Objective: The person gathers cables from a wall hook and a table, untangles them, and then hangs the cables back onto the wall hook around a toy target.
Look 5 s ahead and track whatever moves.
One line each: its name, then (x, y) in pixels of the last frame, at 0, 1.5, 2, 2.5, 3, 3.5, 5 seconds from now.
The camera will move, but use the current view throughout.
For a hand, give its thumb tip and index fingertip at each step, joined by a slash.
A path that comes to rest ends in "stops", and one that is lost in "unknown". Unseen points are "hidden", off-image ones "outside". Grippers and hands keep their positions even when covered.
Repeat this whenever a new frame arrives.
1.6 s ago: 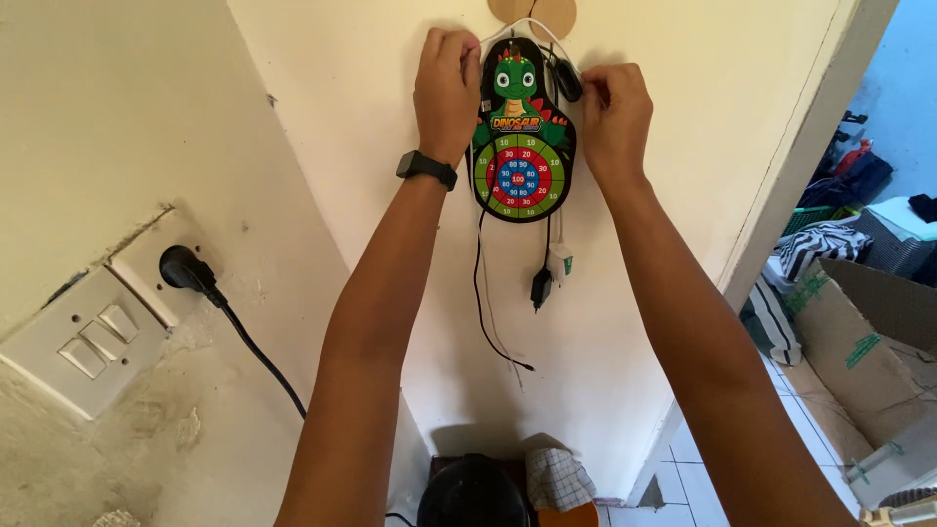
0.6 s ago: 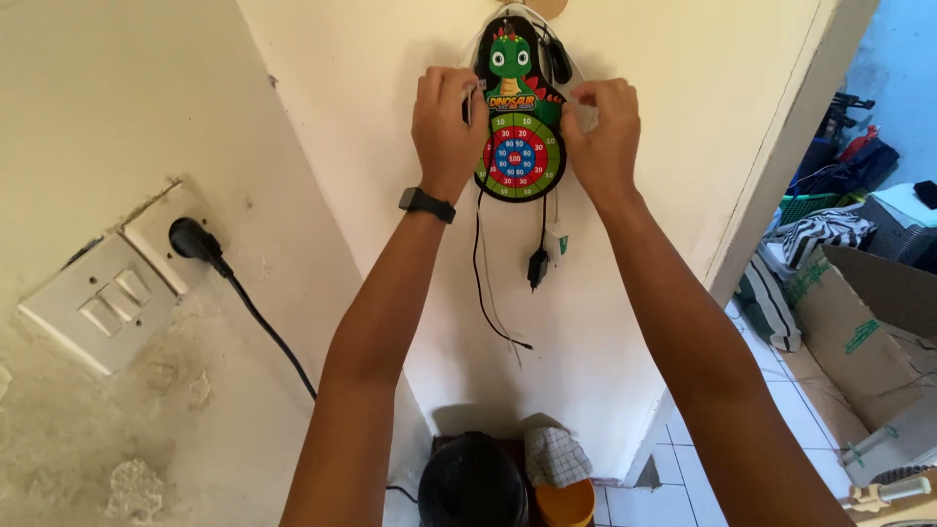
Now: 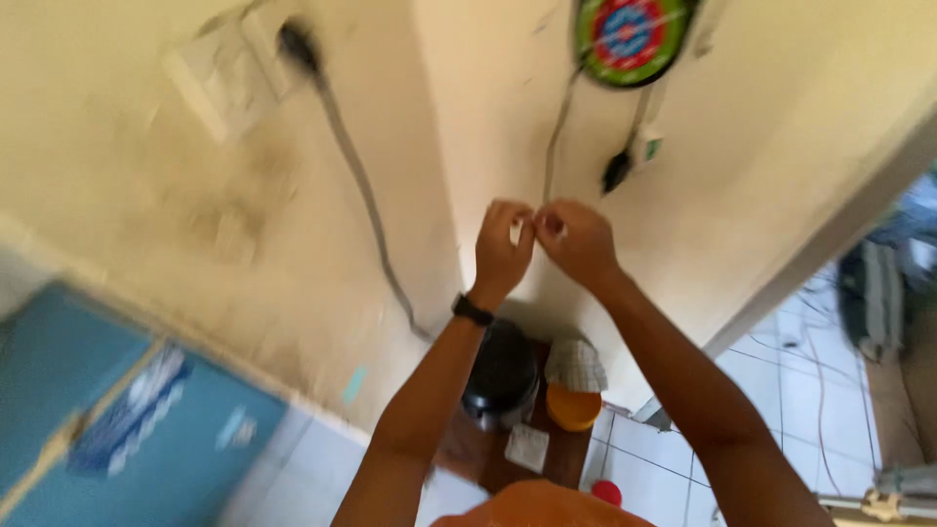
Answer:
left hand: (528, 217)/(527, 209) outside outside outside outside unknown
right hand: (536, 221)/(543, 218) outside outside unknown

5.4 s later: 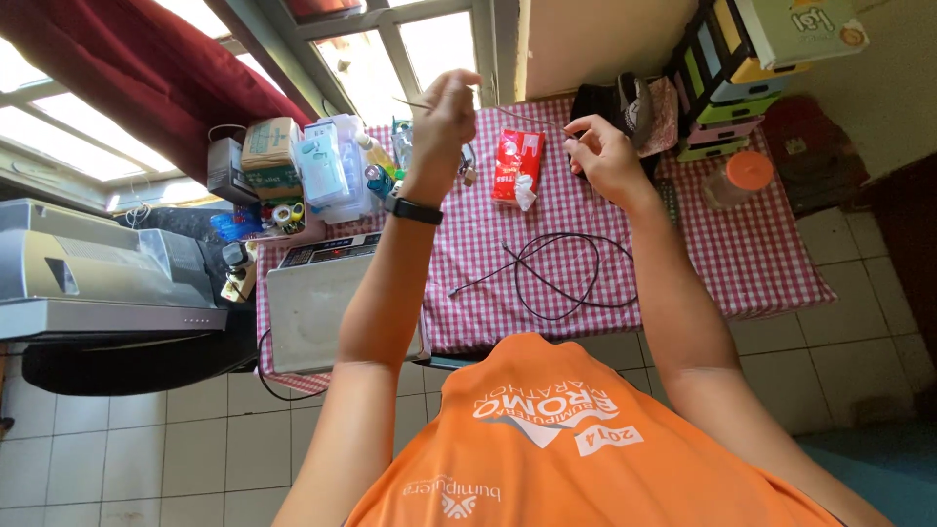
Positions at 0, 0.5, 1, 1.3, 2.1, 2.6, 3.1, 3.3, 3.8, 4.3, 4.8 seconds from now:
thin beige-grey cable: (505, 113) (423, 96) (596, 62) (660, 102) (503, 172) (633, 98) (543, 72) (552, 79) (517, 107) (481, 169) (476, 460)
left hand: (462, 79)/(482, 82) (502, 96)/(517, 102) (558, 206)/(567, 185) (500, 210)/(494, 224) (533, 132)/(524, 131) (469, 104)/(462, 120) (510, 130)/(517, 132) (519, 133)/(526, 135) (522, 162)/(529, 176) (449, 233)/(463, 229) (395, 448)/(395, 449)
right hand: (567, 148)/(568, 135) (516, 159)/(513, 156) (573, 128)/(562, 143) (649, 127)/(640, 133) (556, 168)/(551, 175) (619, 146)/(608, 157) (557, 156)/(548, 167) (543, 170)/(535, 178) (524, 206)/(515, 211) (534, 207)/(526, 226) (451, 315)/(467, 328)

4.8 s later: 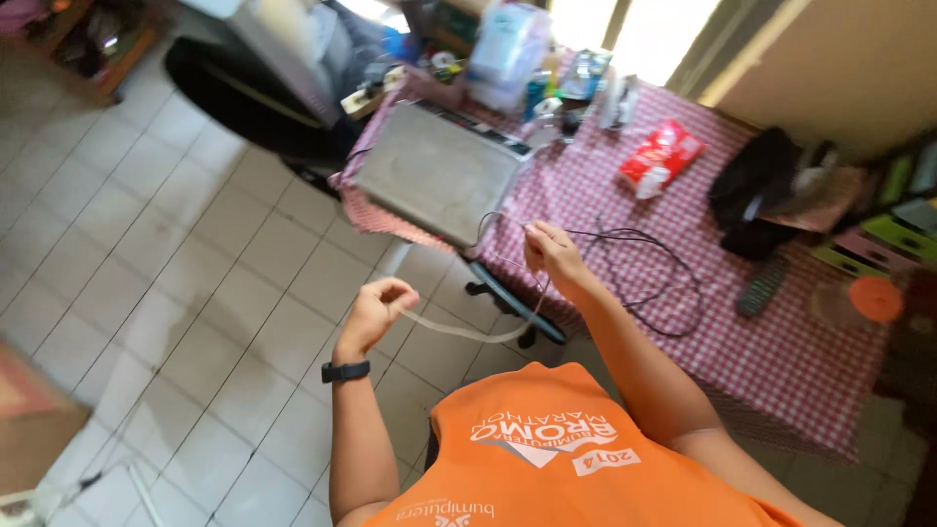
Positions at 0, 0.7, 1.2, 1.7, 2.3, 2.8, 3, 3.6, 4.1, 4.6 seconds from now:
thin beige-grey cable: (483, 337) (177, 473) outside outside outside hidden hidden hidden hidden hidden
left hand: (414, 295)/(413, 295) (196, 497)/(164, 494) outside outside unknown
right hand: (531, 226)/(535, 245) (214, 457)/(222, 456) outside outside outside unknown

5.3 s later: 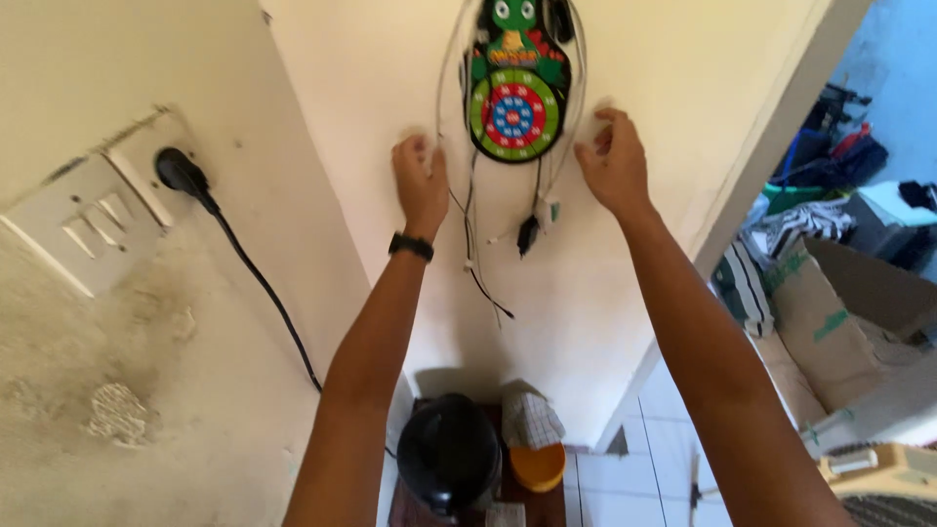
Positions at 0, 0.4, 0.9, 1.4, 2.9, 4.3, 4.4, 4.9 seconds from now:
left hand: (442, 149)/(427, 136) (508, 360)/(503, 356) outside outside unknown
right hand: (581, 147)/(600, 112) (577, 341)/(584, 321) outside outside unknown

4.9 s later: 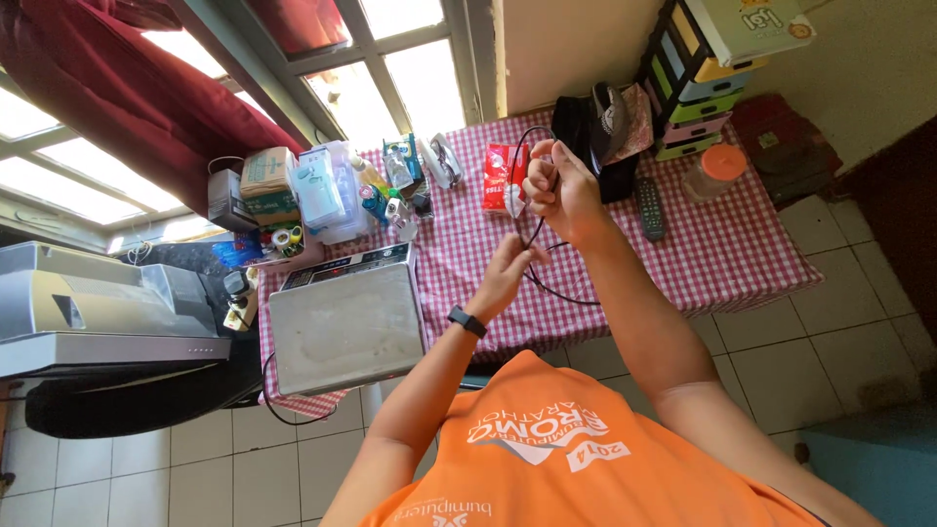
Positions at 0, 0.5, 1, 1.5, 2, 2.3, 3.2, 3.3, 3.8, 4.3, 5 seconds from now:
long black cable: (531, 234) (563, 197) (574, 246) (575, 198) (569, 157) (558, 166) (680, 144) (667, 153) (563, 166) (553, 185) (539, 187)
left hand: (531, 249)/(533, 251) (543, 235)/(543, 235) (509, 193)/(506, 199) (544, 178)/(531, 189) (509, 139)/(516, 155) (518, 128)/(525, 137) (473, 226)/(465, 243) (466, 206)/(462, 222) (531, 157)/(519, 166) (506, 140)/(516, 158) (498, 162)/(504, 171)
right hand: (559, 144)/(538, 155) (546, 186)/(536, 190) (585, 175)/(583, 185) (554, 188)/(552, 197) (563, 184)/(553, 194) (536, 191)/(525, 201) (656, 154)/(643, 174) (646, 160)/(636, 180) (537, 191)/(530, 199) (534, 202)/(530, 217) (519, 208)/(512, 224)

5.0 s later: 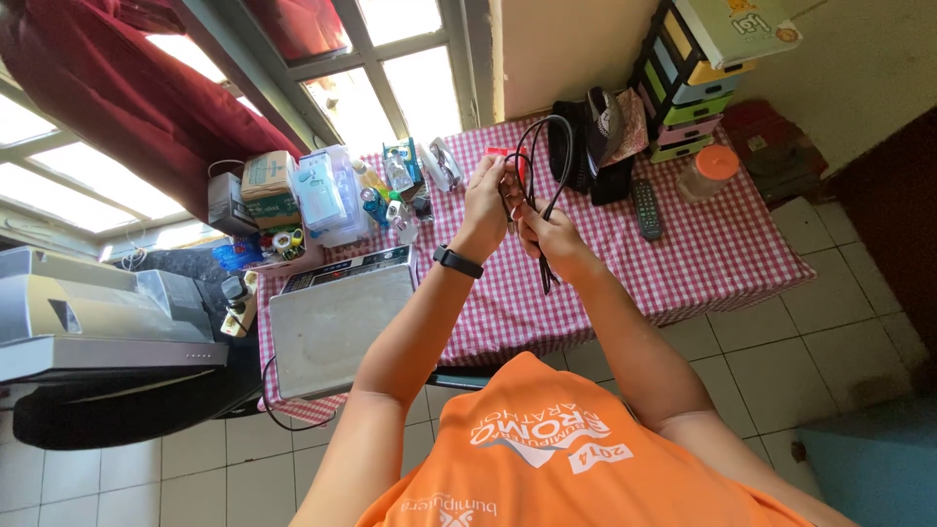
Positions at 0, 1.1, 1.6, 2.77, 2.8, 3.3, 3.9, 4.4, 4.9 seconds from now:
long black cable: (542, 183) (333, 342) (333, 461) outside outside outside hidden hidden hidden
left hand: (501, 159)/(507, 168) (310, 346)/(313, 337) (325, 502)/(328, 497) outside outside outside unknown
right hand: (523, 203)/(516, 219) (341, 344)/(350, 364) (340, 424)/(353, 432) outside outside outside unknown

